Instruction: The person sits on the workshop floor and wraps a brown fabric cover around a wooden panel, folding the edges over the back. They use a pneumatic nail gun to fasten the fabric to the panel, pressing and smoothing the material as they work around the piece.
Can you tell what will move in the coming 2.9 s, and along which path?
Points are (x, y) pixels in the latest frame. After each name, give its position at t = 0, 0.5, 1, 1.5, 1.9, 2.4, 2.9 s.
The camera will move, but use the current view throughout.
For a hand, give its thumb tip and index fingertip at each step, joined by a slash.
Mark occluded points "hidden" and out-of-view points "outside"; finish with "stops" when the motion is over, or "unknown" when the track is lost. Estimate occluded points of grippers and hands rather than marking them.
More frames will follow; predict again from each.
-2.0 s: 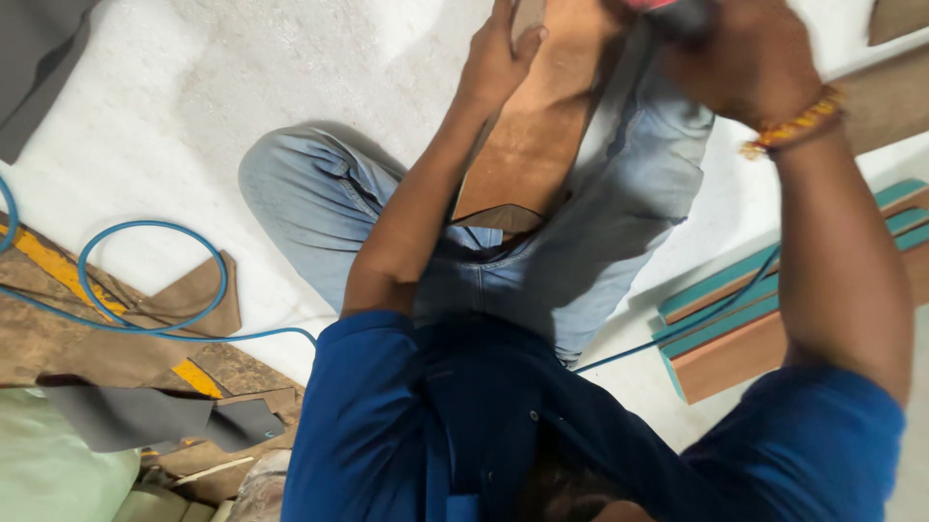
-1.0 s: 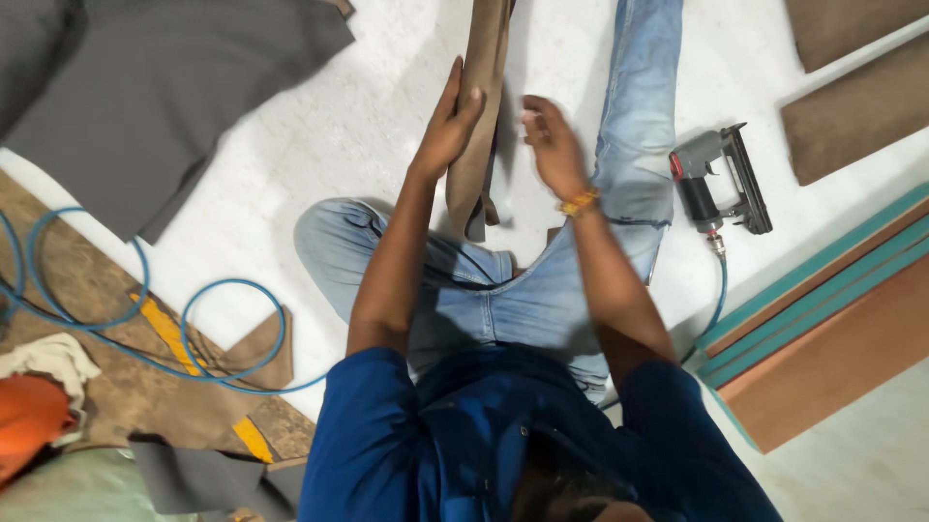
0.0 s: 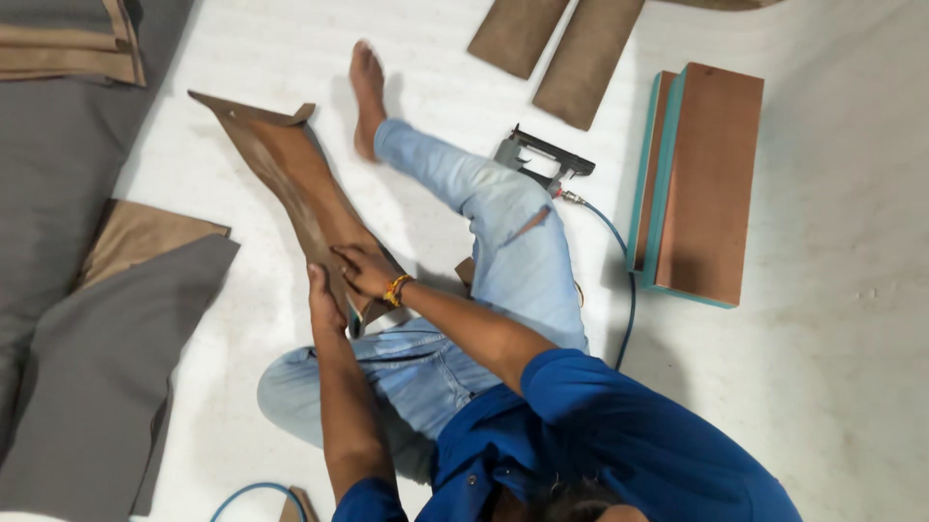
wooden panel with brown fabric cover: (298, 196) (305, 235) (319, 251) (306, 252) (286, 271) (295, 263) (296, 269)
left hand: (306, 255)/(325, 239) (294, 280)/(306, 258) (287, 263)/(283, 241) (273, 259)/(269, 237) (248, 271)/(253, 245) (276, 270)/(271, 253) (281, 268)/(269, 256)
right hand: (334, 264)/(319, 237) (342, 281)/(327, 256) (343, 269)/(337, 252) (326, 277)/(322, 254) (305, 299)/(298, 268) (311, 298)/(306, 275) (279, 243)/(287, 236)

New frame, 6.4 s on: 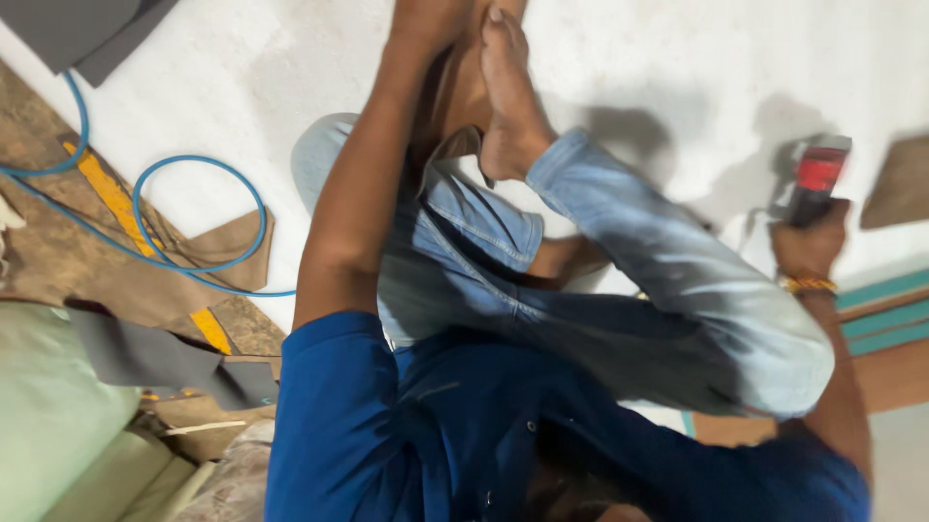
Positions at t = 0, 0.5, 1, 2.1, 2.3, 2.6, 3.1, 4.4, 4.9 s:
wooden panel with brown fabric cover: hidden hidden (479, 45) (476, 1) (475, 20) (471, 14) (475, 60) (471, 55) (476, 42)
gray and red pneumatic nail gun: (813, 177) outside outside outside (663, 10) (663, 10) (663, 10) (698, 44) outside
right hand: (779, 222)/(816, 200) outside (604, 18)/outside outside outside (469, 5)/outside (500, 25)/outside outside/(586, 13) (670, 5)/outside

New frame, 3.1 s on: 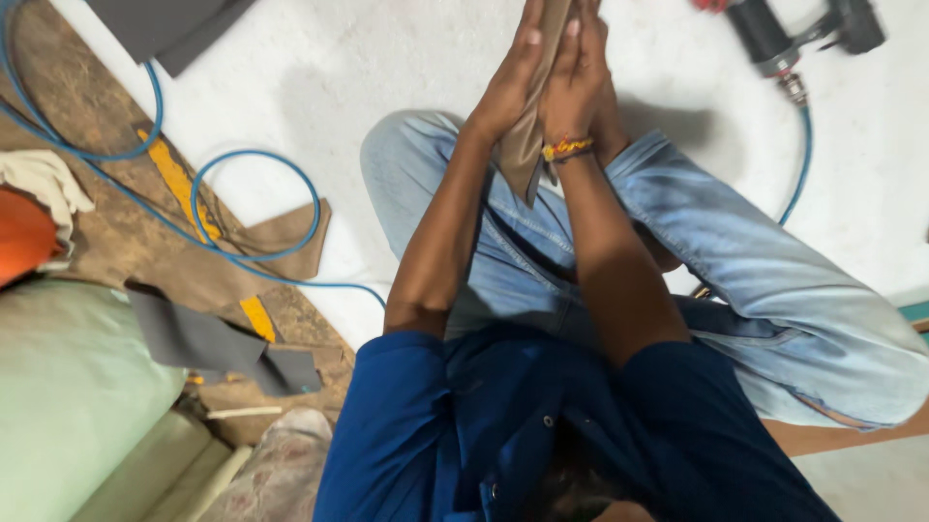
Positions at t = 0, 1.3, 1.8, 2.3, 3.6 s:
wooden panel with brown fabric cover: (543, 61) (542, 56) (545, 44) (531, 65) (580, 41)
gray and red pneumatic nail gun: (791, 22) (785, 50) (782, 1) outside (804, 16)
left hand: (538, 32)/outside (530, 28)/outside (525, 12)/outside (534, 22)/outside outside
right hand: (573, 27)/outside outside/(654, 18) (746, 10)/outside (633, 51)/(637, 28) (746, 5)/outside

